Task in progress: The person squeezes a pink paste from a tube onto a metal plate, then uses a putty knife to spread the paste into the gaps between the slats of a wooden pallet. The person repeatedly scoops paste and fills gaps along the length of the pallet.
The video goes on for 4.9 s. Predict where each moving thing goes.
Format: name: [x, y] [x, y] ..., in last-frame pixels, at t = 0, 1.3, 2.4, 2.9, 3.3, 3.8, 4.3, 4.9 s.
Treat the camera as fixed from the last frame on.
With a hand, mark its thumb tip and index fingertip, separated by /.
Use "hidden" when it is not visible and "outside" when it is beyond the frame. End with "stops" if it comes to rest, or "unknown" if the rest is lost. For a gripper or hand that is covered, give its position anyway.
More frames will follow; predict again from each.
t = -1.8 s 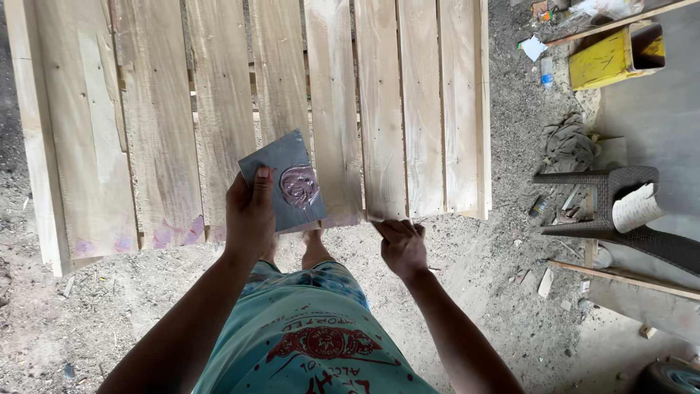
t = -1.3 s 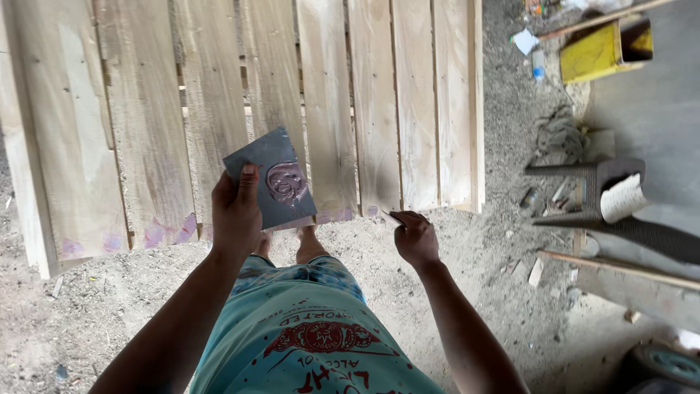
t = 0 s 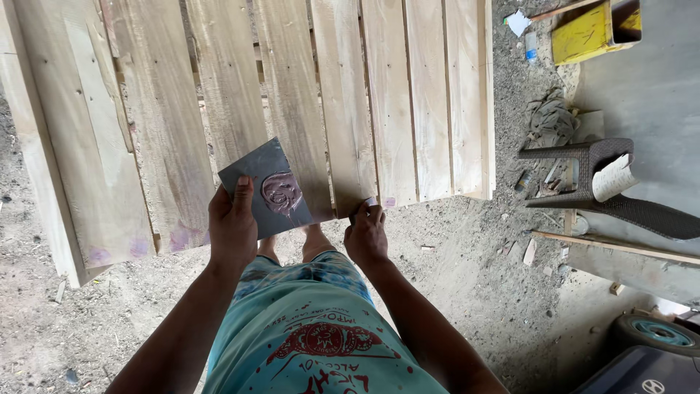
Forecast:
gray metal plate with pink putty: [266, 189] [265, 190] [341, 186] [395, 186] [442, 169] [349, 239] [358, 239] [444, 198]
small flat metal putty scraper: [364, 208] [369, 232] [404, 222] [505, 234] [479, 231] [429, 192] [427, 206] [537, 195]
left hand: [241, 180]/[257, 182] [243, 172]/[248, 165] [319, 172]/[327, 172] [378, 165]/[384, 169] [424, 153]/[428, 148] [325, 241]/[334, 234] [334, 248]/[339, 231] [435, 202]/[430, 189]
right hand: [351, 229]/[365, 203] [373, 238]/[373, 231] [410, 242]/[409, 221] [491, 255]/[493, 240] [488, 240]/[479, 237] [430, 213]/[419, 204] [426, 213]/[414, 211] [529, 208]/[525, 203]

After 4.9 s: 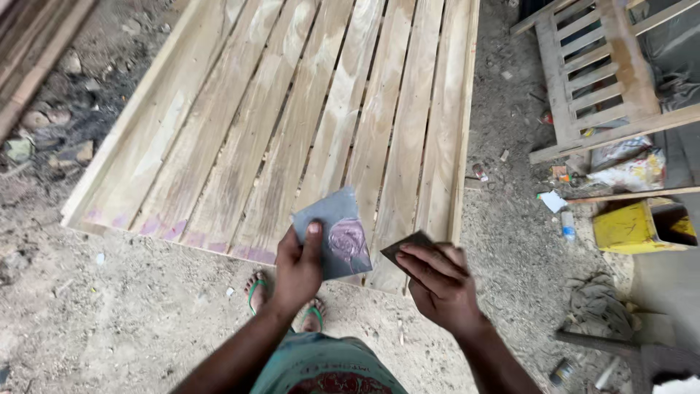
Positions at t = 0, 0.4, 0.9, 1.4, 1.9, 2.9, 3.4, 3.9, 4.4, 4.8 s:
gray metal plate with pink putty: [332, 234] [354, 218] [307, 248] [303, 259] [305, 261] [349, 236] [341, 281] [383, 262] [388, 227] [344, 232]
small flat metal putty scraper: [412, 254] [390, 282] [392, 288] [387, 294] [411, 300] [395, 273] [362, 278] [463, 305] [439, 314] [412, 299]
left hand: [316, 227]/[326, 227] [338, 200]/[350, 210] [291, 237]/[302, 239] [285, 248]/[295, 249] [290, 248]/[300, 260] [329, 234]/[339, 230] [332, 252]/[344, 243] [381, 239]/[369, 255] [385, 199]/[383, 215] [338, 210]/[343, 218]
right hand: [409, 270]/[396, 254] [399, 288]/[386, 283] [382, 305]/[376, 287] [386, 304]/[376, 291] [406, 315]/[394, 296] [395, 286]/[387, 267] [366, 269]/[372, 245] [454, 322]/[444, 299] [434, 318]/[433, 309] [411, 304]/[411, 295]

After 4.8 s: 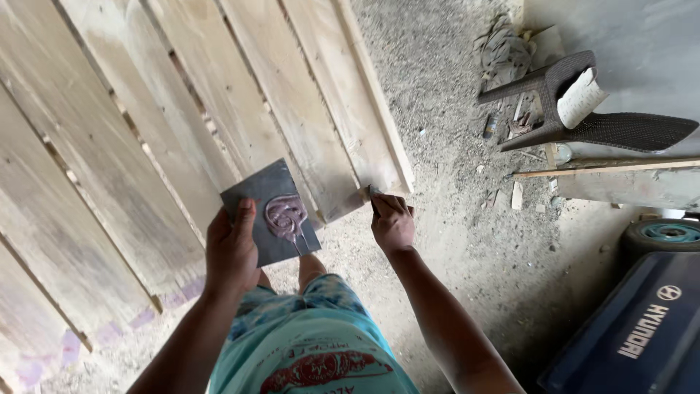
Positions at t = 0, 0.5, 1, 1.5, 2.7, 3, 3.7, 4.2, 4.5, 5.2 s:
gray metal plate with pink putty: [271, 214] [228, 211] [229, 218] [238, 199] [164, 138] [189, 222] [213, 199] [197, 185] [199, 180] [141, 248]
small flat metal putty scraper: [375, 200] [374, 197] [389, 187] [363, 183] [317, 66] [303, 68] [328, 123] [296, 147] [266, 190] [263, 143]
left hand: [244, 199]/[257, 196] [197, 200]/[215, 195] [199, 204]/[218, 201] [202, 209]/[206, 190] [122, 148]/[136, 135] [154, 237]/[157, 221] [180, 218]/[188, 201] [157, 206]/[168, 182] [161, 182]/[187, 164] [104, 269]/[119, 248]
right hand: [377, 206]/[372, 198] [380, 198]/[372, 192] [394, 191]/[389, 182] [365, 188]/[362, 173] [326, 74]/[303, 66] [309, 85]/[283, 74] [332, 144]/[313, 135] [307, 147]/[281, 147] [273, 209]/[249, 213] [282, 156]/[255, 150]

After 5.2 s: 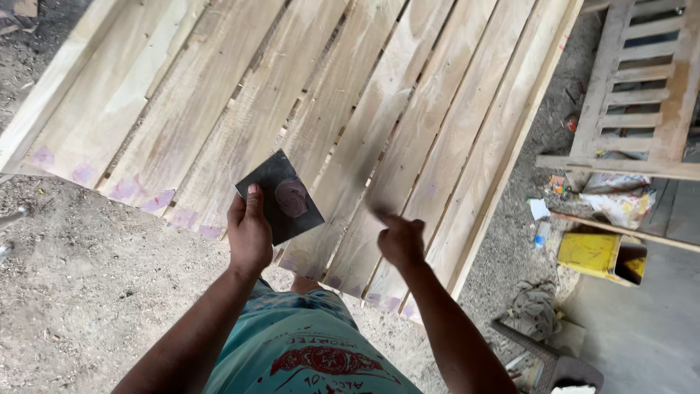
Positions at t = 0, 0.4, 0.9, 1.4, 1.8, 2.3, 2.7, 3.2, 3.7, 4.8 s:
gray metal plate with pink putty: [280, 198] [303, 189] [346, 181] [322, 168] [284, 205] [307, 186] [287, 155] [235, 200] [255, 175] [164, 158]
small flat metal putty scraper: [384, 214] [379, 220] [423, 205] [420, 179] [407, 175] [380, 205] [359, 208] [367, 161] [335, 167] [325, 126]
left hand: [254, 188]/[269, 185] [279, 179]/[295, 175] [330, 165]/[338, 170] [296, 160]/[308, 161] [257, 197]/[269, 192] [283, 173]/[298, 175] [257, 142]/[274, 149] [203, 194]/[221, 190] [228, 174]/[241, 166] [132, 162]/[148, 160]
right hand: [386, 233]/[375, 212] [381, 225]/[378, 207] [418, 215]/[410, 206] [428, 187]/[413, 178] [415, 189]/[403, 171] [392, 210]/[376, 196] [366, 210]/[341, 211] [375, 168]/[364, 151] [340, 178]/[332, 154] [329, 141]/[321, 122]

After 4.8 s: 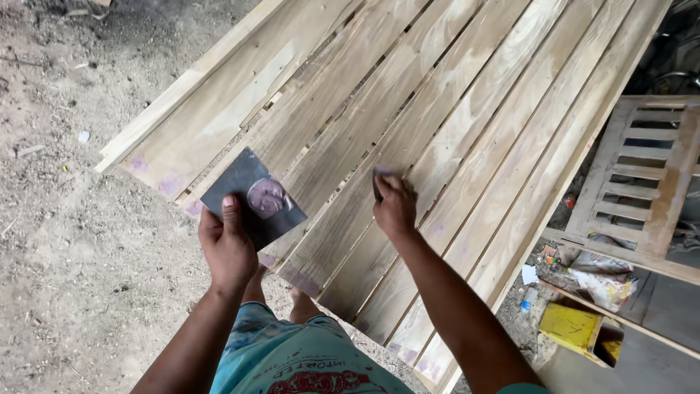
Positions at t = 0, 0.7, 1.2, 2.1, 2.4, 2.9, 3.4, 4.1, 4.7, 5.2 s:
gray metal plate with pink putty: [254, 200] [256, 218] [281, 237] [239, 156] [186, 122] [177, 98] [158, 123] [179, 133] [220, 108] [243, 97]
small flat metal putty scraper: [380, 185] [369, 200] [356, 245] [362, 159] [347, 153] [332, 161] [361, 112] [371, 114] [309, 116] [312, 109]
left hand: [228, 201]/[238, 199] [229, 214]/[242, 212] [248, 240]/[263, 226] [207, 150]/[222, 147] [155, 106]/[171, 111] [145, 82]/[162, 88] [122, 110]/[139, 111] [145, 124]/[161, 117] [187, 102]/[202, 99] [219, 75]/[236, 87]
right hand: [380, 199]/[377, 181] [368, 216]/[357, 198] [356, 265]/[352, 241] [370, 169]/[363, 157] [344, 170]/[347, 149] [343, 165]/[330, 148] [366, 132]/[346, 121] [374, 130]/[360, 115] [319, 131]/[314, 105] [312, 133]/[294, 114]

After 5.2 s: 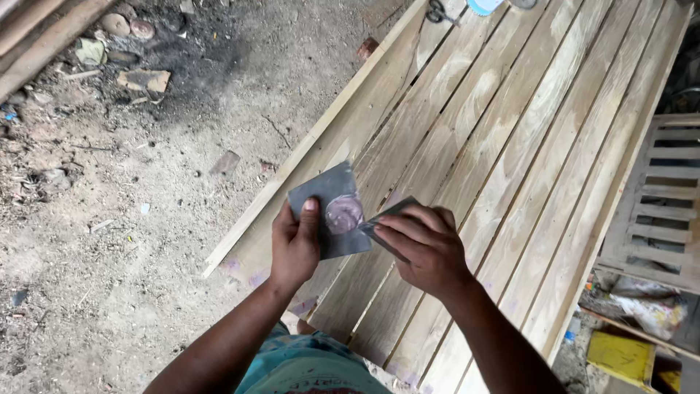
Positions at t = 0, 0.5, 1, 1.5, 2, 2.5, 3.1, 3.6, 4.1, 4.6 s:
gray metal plate with pink putty: [330, 212] [258, 214] [218, 238] [269, 226] [366, 290] [244, 204] [162, 99] [227, 110] [340, 29] [375, 73]
small flat metal putty scraper: [395, 224] [371, 185] [362, 200] [337, 251] [422, 272] [386, 283] [302, 253] [245, 143] [317, 155] [325, 189]
left hand: [312, 200]/[322, 202] [236, 212]/[245, 214] [188, 240]/[198, 231] [239, 226]/[253, 222] [353, 262]/[359, 257] [211, 190]/[241, 178] [123, 64]/[150, 71] [215, 67]/[230, 83] outside [385, 52]/[382, 67]
right hand: [395, 243]/[382, 232] [377, 196]/[369, 183] [361, 207]/[356, 200] [353, 263]/[332, 239] [432, 248]/[416, 218] [391, 278]/[392, 262] [298, 249]/[309, 234] [215, 168]/[216, 114] [306, 154]/[322, 151] [326, 189]/[335, 190]

